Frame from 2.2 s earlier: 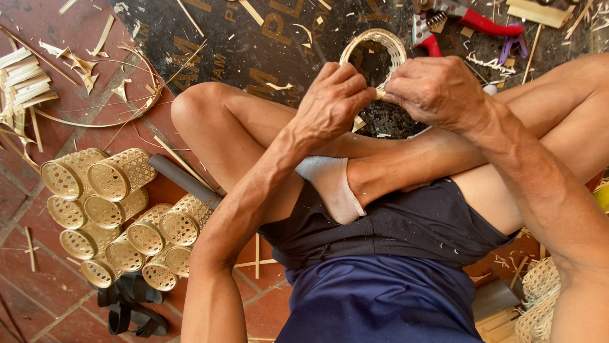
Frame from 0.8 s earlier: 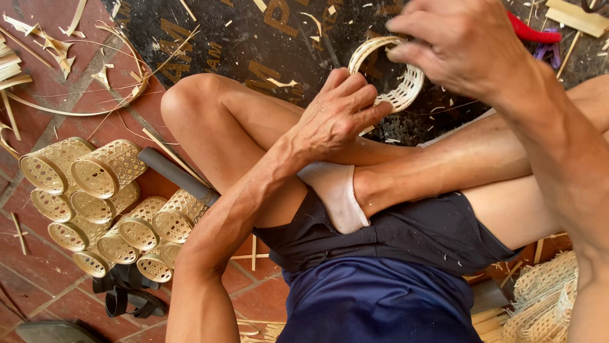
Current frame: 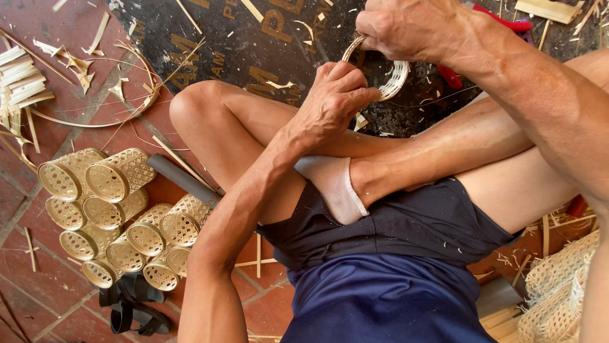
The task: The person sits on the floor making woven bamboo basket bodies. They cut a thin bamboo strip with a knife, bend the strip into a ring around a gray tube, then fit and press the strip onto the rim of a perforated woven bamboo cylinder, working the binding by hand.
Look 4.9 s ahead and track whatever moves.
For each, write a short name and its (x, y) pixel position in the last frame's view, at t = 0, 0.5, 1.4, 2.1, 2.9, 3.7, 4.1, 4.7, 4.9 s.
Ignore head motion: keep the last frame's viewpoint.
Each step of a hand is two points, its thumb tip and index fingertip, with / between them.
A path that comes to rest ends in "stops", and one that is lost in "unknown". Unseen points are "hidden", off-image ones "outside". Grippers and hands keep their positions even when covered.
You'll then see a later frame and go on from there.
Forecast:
perforated woven bamboo cylinder with rim strips: (375, 67) (371, 61) (366, 59) (369, 57) (370, 63) (346, 136) (326, 152) (315, 144) (316, 145)
left hand: (365, 103)/(378, 95) (350, 45)/(348, 24) (360, 34)/(357, 21) (354, 34)/(354, 24) (335, 87)/(346, 74) (340, 195)/(351, 182) (316, 220)/(326, 196) (311, 198)/(314, 179) (311, 199)/(315, 178)
right hand: (363, 42)/(376, 30) (385, 36)/(390, 32) (373, 29)/(378, 27) (379, 27)/(391, 33) (378, 39)/(384, 32) (377, 128)/(369, 106) (356, 192)/(342, 183) (346, 181)/(338, 170) (345, 179)/(339, 170)

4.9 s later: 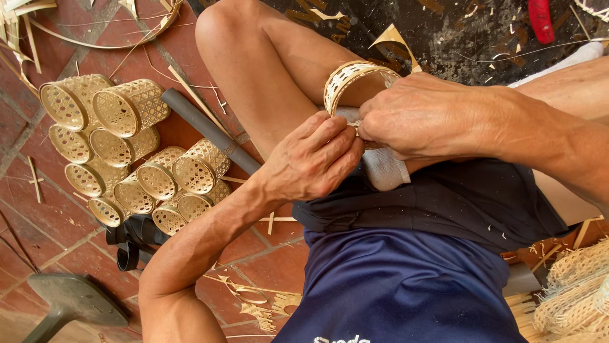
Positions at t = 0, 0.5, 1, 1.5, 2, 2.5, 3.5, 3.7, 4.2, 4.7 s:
perforated woven bamboo cylinder with rim strips: (363, 98) (363, 96) (369, 103) (371, 104) (373, 110) (365, 110) (367, 108) (367, 108) (365, 112) (364, 115)
left hand: (348, 162)/(357, 138) (347, 154)/(357, 130) (348, 172)/(358, 143) (352, 178)/(360, 144) (352, 184)/(361, 152) (345, 170)/(351, 145) (350, 160)/(352, 147) (350, 153)/(352, 148) (356, 168)/(361, 145) (359, 174)/(356, 155)
right hand: (390, 143)/(383, 132) (385, 134)/(387, 122) (393, 151)/(397, 147) (409, 152)/(395, 138) (411, 161)/(397, 151) (397, 150)/(391, 140) (405, 148)/(404, 143) (404, 149)/(407, 145) (399, 146)/(404, 145) (398, 147)/(403, 145)

